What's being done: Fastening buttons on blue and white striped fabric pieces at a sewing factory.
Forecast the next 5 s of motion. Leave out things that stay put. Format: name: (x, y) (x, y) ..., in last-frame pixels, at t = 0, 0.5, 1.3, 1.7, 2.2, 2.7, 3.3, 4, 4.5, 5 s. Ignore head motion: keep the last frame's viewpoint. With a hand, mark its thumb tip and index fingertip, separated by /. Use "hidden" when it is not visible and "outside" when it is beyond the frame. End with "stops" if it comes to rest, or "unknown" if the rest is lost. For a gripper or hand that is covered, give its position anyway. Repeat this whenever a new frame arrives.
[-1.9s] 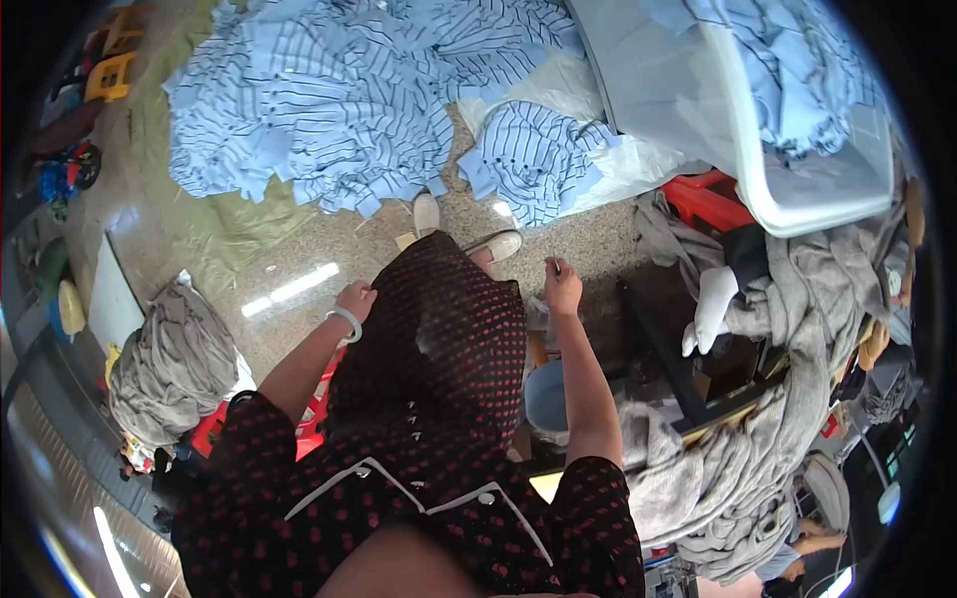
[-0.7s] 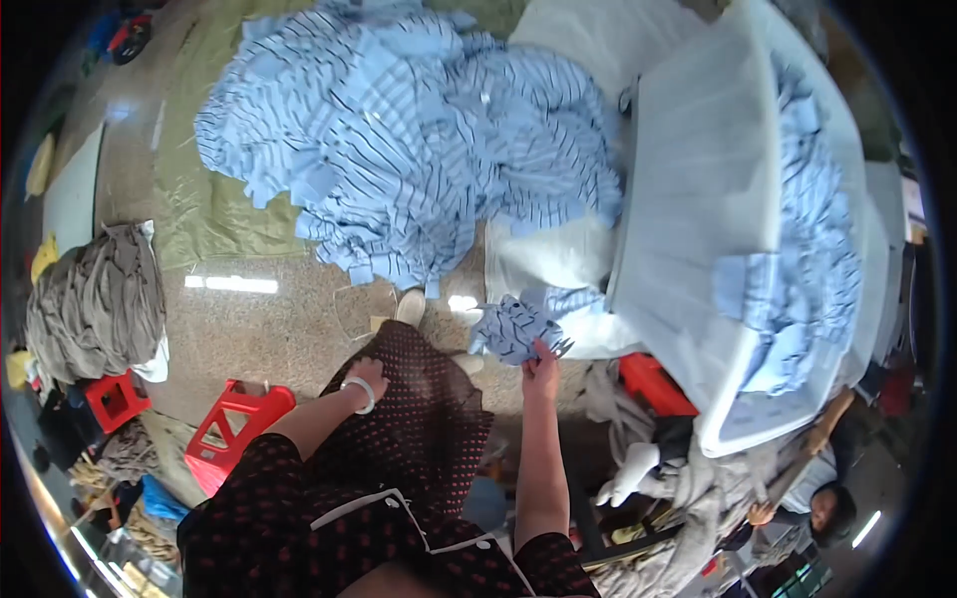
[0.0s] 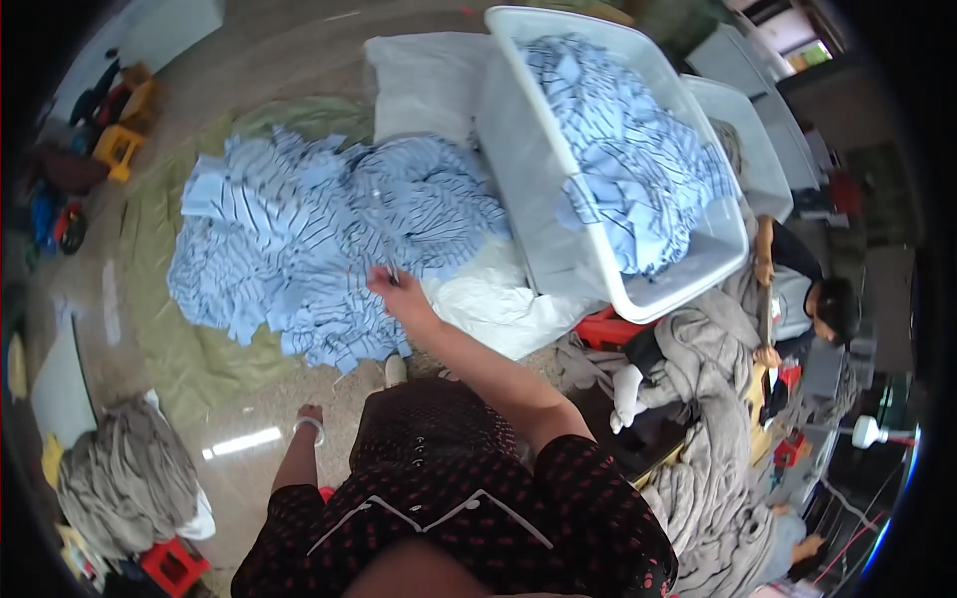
metal thread snips: (393, 278) (628, 305) (666, 268) hidden hidden hidden hidden hidden hidden hidden
bundle of blue striped shirts: hidden hidden (624, 212) (601, 211) (617, 198) (638, 191) (645, 223) (613, 212) (636, 219) (722, 304)
left hand: (320, 406)/(319, 410) (465, 279)/(463, 286) (637, 176)/(614, 151) (614, 163)/(593, 164) (614, 148)/(608, 166) (635, 138)/(635, 154) (680, 191)/(672, 185) (613, 162)/(600, 154) (644, 168)/(643, 182) (595, 184)/(579, 201)
right hand: (370, 282)/(371, 278) (615, 303)/(601, 304) (670, 257)/(657, 260) (652, 224)/(643, 249) (658, 191)/(646, 201) (691, 191)/(679, 192) (677, 242)/(671, 249) (652, 246)/(650, 262) (670, 262)/(663, 257) (726, 395)/(727, 386)

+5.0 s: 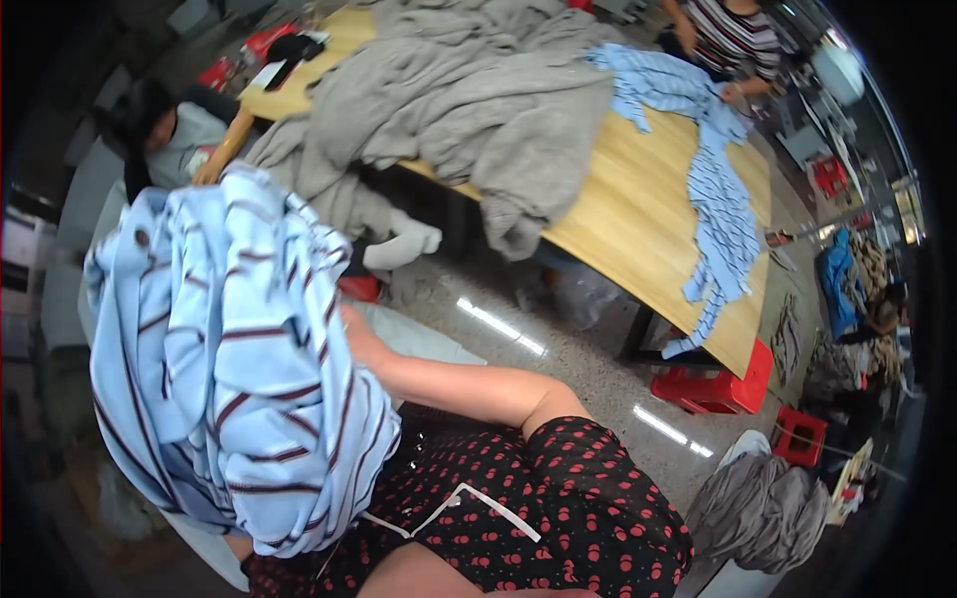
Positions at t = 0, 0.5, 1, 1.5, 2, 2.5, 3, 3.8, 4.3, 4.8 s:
metal thread snips: hidden hidden hidden (681, 215) (702, 211) (716, 209) (721, 184) (714, 182) (704, 183) (667, 172)
bundle of blue striped shirts: (239, 359) (737, 177) (685, 189) (599, 192) (616, 186) (630, 185) (611, 193) stops
blue striped buttoned polo shirt: hidden hidden hidden hidden hidden (680, 177) (648, 179) (671, 173) (656, 163) (635, 168)
left hand: (300, 557)/(320, 559) (734, 67)/(751, 84) (651, 92)/(659, 96) (542, 177)/(523, 180) (657, 186)/(647, 167) (651, 138)/(644, 143) (555, 164)/(553, 172) (650, 147)/(644, 143) (612, 138)/(616, 142) (639, 162)/(615, 176)
right hand: (304, 326)/(295, 305) (732, 315)/(715, 299) (701, 207)/(705, 203) (670, 207)/(669, 214) (692, 212)/(687, 212) (707, 215)/(700, 208) (712, 185)/(711, 179) (706, 179)/(701, 184) (694, 183)/(692, 181) (659, 169)/(656, 178)

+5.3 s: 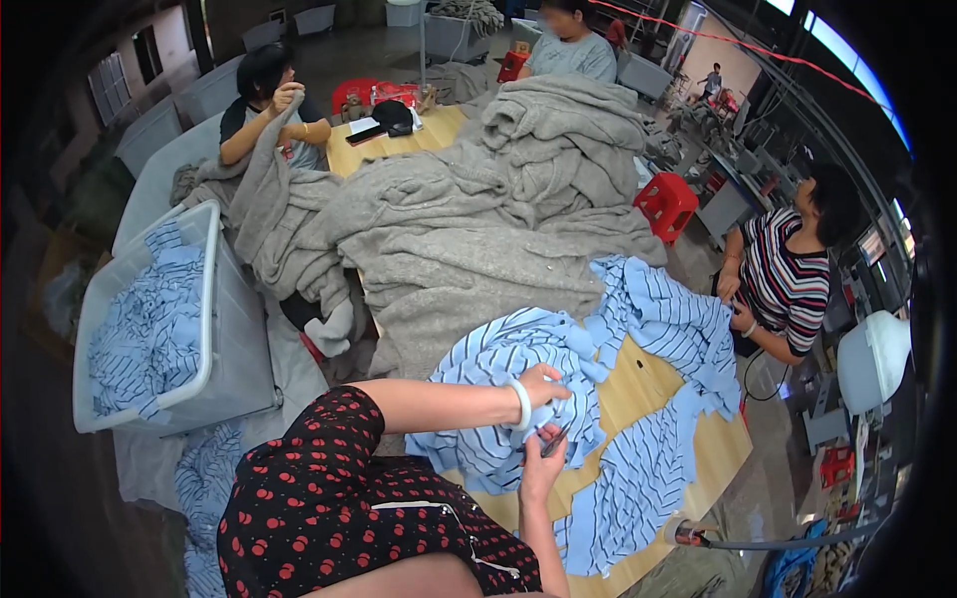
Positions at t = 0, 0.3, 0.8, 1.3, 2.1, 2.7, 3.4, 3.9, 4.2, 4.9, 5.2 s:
metal thread snips: (552, 443) (533, 455) (583, 457) (607, 426) (590, 424) (563, 463) (569, 462) (573, 468) (571, 467) (592, 458) (570, 450)
blue striped buttoned polo shirt: (531, 411) (541, 413) (533, 420) (540, 413) (533, 432) (532, 439) (540, 447) (540, 450) (540, 447) (543, 439) (541, 436)
left hand: (567, 395)/(558, 385) (574, 373)/(577, 370) (556, 370)/(569, 362) (503, 374)/(502, 378) (546, 425)/(543, 426) (545, 433)/(546, 440) (558, 446)/(559, 453) (558, 446)/(561, 452) (557, 443)/(563, 450) (553, 426)/(548, 436) (563, 417)/(563, 427)
right hand: (530, 434)/(542, 427) (510, 445)/(539, 438) (566, 448)/(569, 451) (588, 430)/(591, 429) (575, 424)/(574, 428) (553, 464)/(571, 456) (556, 461)/(573, 454) (559, 466)/(575, 458) (558, 467)/(575, 458) (577, 455)/(596, 446) (562, 458)/(582, 449)

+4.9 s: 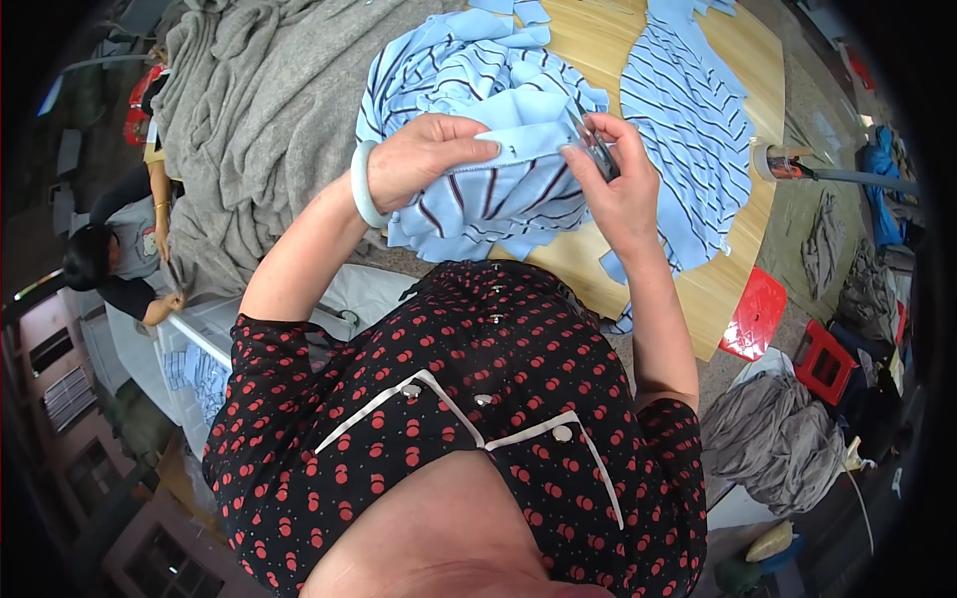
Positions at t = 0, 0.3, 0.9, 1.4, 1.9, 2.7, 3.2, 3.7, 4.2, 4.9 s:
metal thread snips: (594, 145) (551, 160) (560, 163) (565, 163) (548, 164) (605, 135) (548, 157) (555, 155) (589, 139) (541, 145)
blue striped buttoned polo shirt: (505, 172) (494, 176) (499, 177) (498, 174) (496, 177) (502, 175) (487, 173) (487, 173) (501, 170) (483, 167)
left hand: (496, 150)/(508, 164) (495, 130)/(513, 139) (507, 144)/(527, 150) (507, 139)/(521, 144) (503, 147)/(511, 158) (485, 147)/(495, 166) (500, 137)/(514, 142) (500, 138)/(517, 140) (494, 139)/(499, 156) (488, 126)/(497, 129)
right hand: (569, 155)/(584, 125) (550, 177)/(564, 146) (550, 176)/(563, 149) (551, 181)/(566, 151) (550, 184)/(560, 157) (574, 149)/(587, 113) (536, 172)/(547, 144) (542, 167)/(552, 145) (550, 154)/(563, 112) (531, 161)/(544, 133)

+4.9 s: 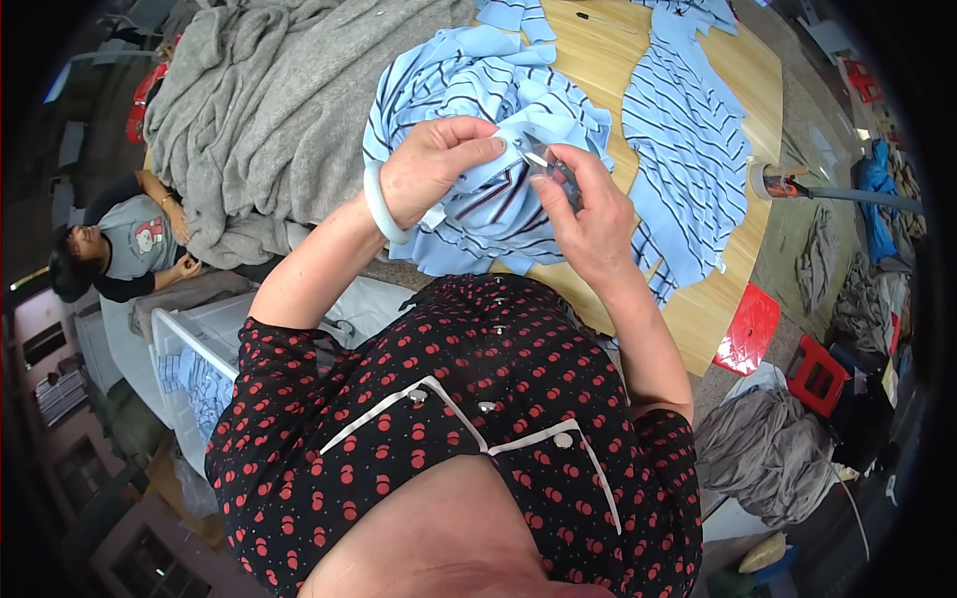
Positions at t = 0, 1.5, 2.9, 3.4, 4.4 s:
metal thread snips: (550, 167) (563, 167) (586, 154) (541, 162) (592, 143)
blue striped buttoned polo shirt: (493, 187) (499, 185) (510, 188) (493, 191) (480, 172)
left hand: (501, 147)/(509, 150) (498, 148)/(512, 149) (481, 170)/(495, 165) (495, 153)/(509, 153) (336, 188)/(349, 169)
right hand: (540, 182)/(554, 155) (552, 181)/(567, 150) (555, 167)/(568, 128) (533, 181)/(546, 149) (571, 149)/(590, 129)

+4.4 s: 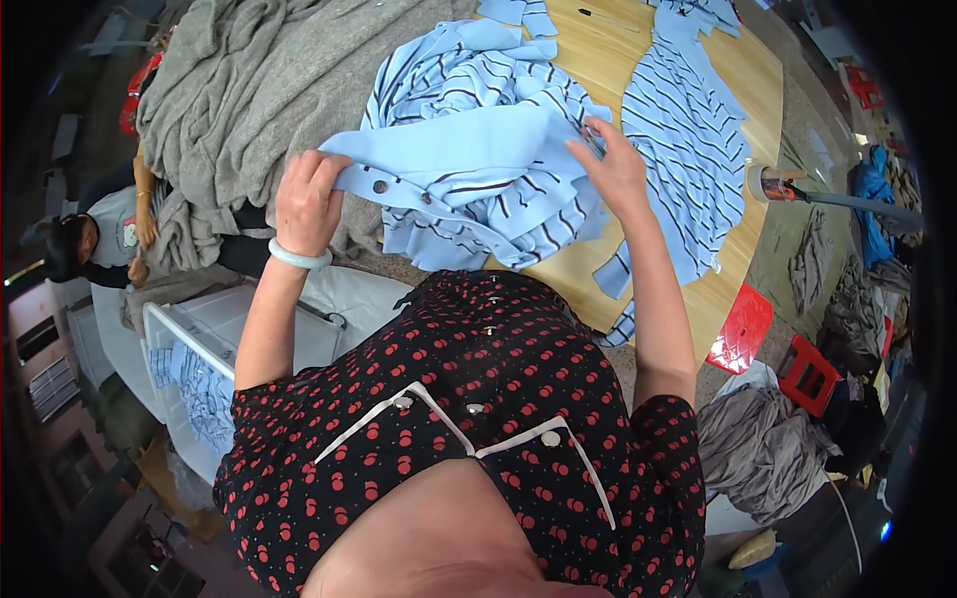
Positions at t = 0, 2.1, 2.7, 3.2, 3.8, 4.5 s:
metal thread snips: (592, 141) hidden (491, 204) (433, 186) (392, 295) (336, 501)
blue striped buttoned polo shirt: (478, 167) (480, 96) (433, 151) (413, 165) (417, 169) (400, 252)
left hand: (332, 182)/(345, 163) outside (410, 200)/(414, 209) (427, 211)/(434, 226) (430, 183)/(444, 166) (458, 67)/(453, 47)
right hand: (572, 146)/(591, 127) outside (479, 227)/(474, 188) (448, 217)/(427, 164) (423, 272)/(416, 246) (346, 506)/(338, 492)

